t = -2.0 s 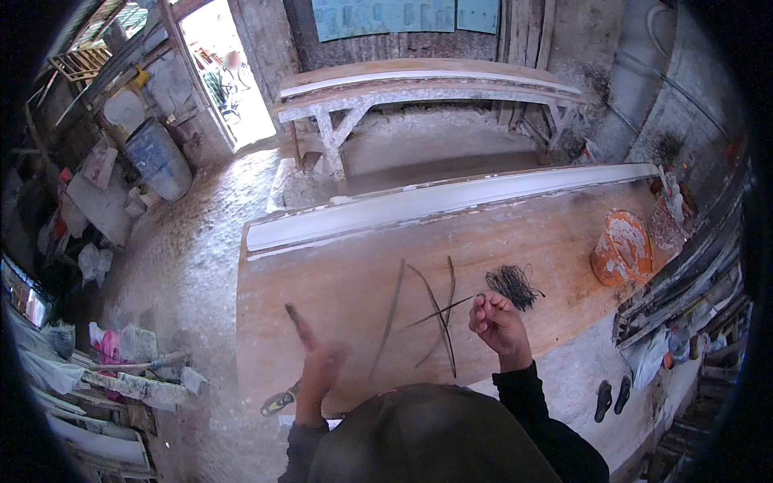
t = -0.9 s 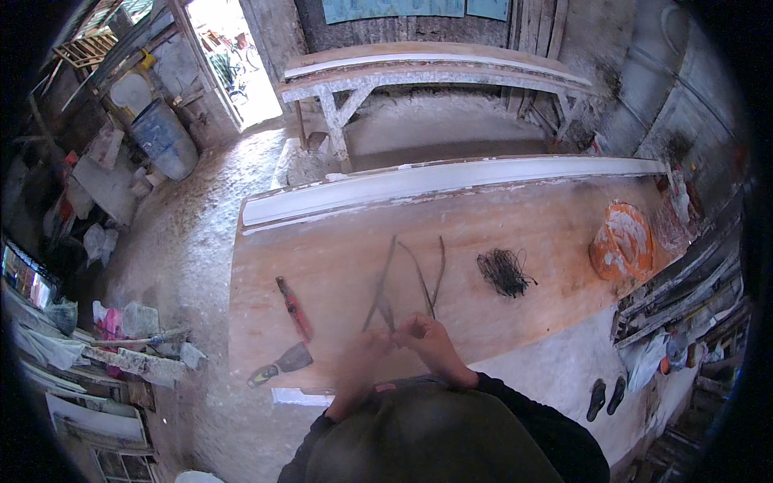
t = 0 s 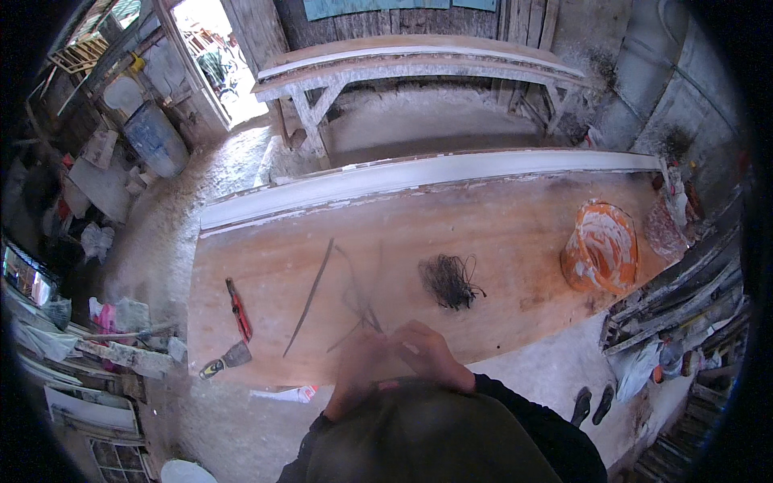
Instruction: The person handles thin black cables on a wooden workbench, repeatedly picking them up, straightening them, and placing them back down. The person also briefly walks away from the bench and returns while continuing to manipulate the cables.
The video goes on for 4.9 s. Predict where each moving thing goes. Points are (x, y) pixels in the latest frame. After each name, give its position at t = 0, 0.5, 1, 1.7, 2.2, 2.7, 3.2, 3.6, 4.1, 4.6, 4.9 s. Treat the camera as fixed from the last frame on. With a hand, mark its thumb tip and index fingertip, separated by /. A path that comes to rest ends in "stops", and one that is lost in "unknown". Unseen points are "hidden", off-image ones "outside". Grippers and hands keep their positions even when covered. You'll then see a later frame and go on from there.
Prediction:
thin black strip: (360, 307) (396, 295) (408, 274) (414, 292) (406, 310) (410, 310) (410, 313) (407, 314) (407, 317) (399, 319) (393, 319)
left hand: (378, 340)/(377, 341) (408, 325)/(402, 327) (402, 309)/(400, 312) (405, 320)/(400, 314) (401, 326)/(393, 316) (397, 325)/(383, 306) (403, 322)/(397, 311) (403, 320)/(402, 315) (403, 325)/(401, 322) (397, 324)/(398, 323) (388, 317)/(390, 317)
right hand: (395, 348)/(389, 341) (421, 325)/(420, 320) (416, 320)/(412, 315) (412, 317)/(415, 311) (411, 316)/(409, 312) (413, 324)/(412, 314) (416, 321)/(414, 319) (415, 321)/(411, 320) (412, 323)/(409, 320) (407, 325)/(403, 322) (402, 324)/(398, 321)

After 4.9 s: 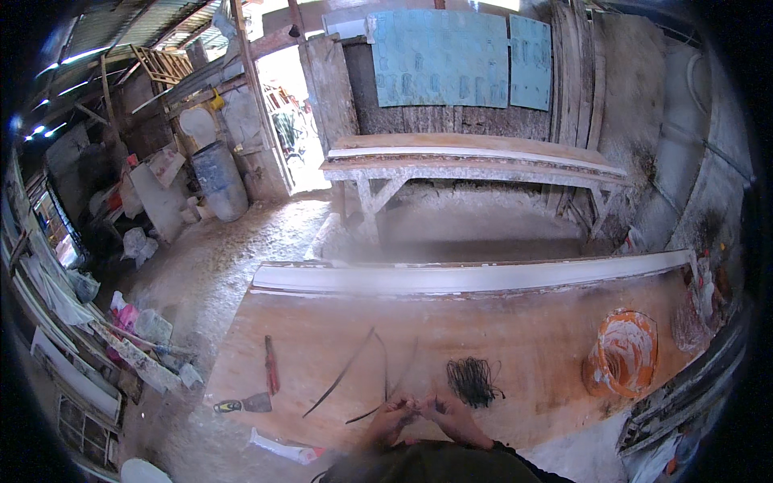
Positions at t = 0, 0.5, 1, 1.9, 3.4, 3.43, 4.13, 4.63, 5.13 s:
thin black strip: (415, 406) (413, 407) (435, 405) (442, 406) (413, 418) (413, 418) (435, 401) (422, 417) (442, 407)
left hand: (411, 403)/(413, 404) (413, 409)/(414, 400) (422, 418)/(423, 400) (429, 425)/(427, 418) (401, 403)/(396, 402) (402, 404)/(399, 403) (418, 416)/(415, 416) (410, 410)/(409, 407) (425, 431)/(427, 427)
right hand: (422, 411)/(420, 408) (422, 422)/(423, 415) (448, 398)/(447, 396) (456, 394)/(460, 387) (440, 431)/(435, 432) (440, 432)/(434, 433) (457, 398)/(458, 390) (440, 428)/(438, 427) (454, 397)/(455, 392)

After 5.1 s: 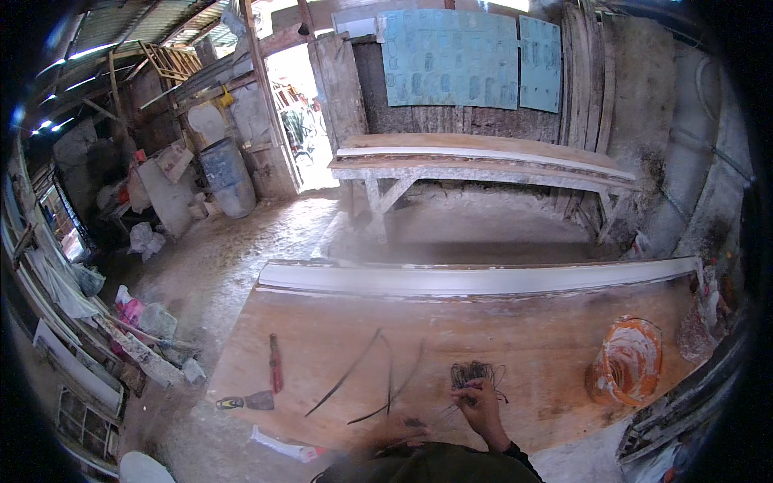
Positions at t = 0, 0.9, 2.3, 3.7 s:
thin black strip: (444, 411) (451, 420) (424, 408) (423, 417)
left hand: (427, 434)/(429, 430) (437, 441)/(440, 439) (404, 411)/(400, 409) (402, 395)/(399, 396)
right hand: (457, 401)/(458, 396) (456, 401)/(459, 398) (444, 417)/(444, 412) (444, 426)/(436, 425)

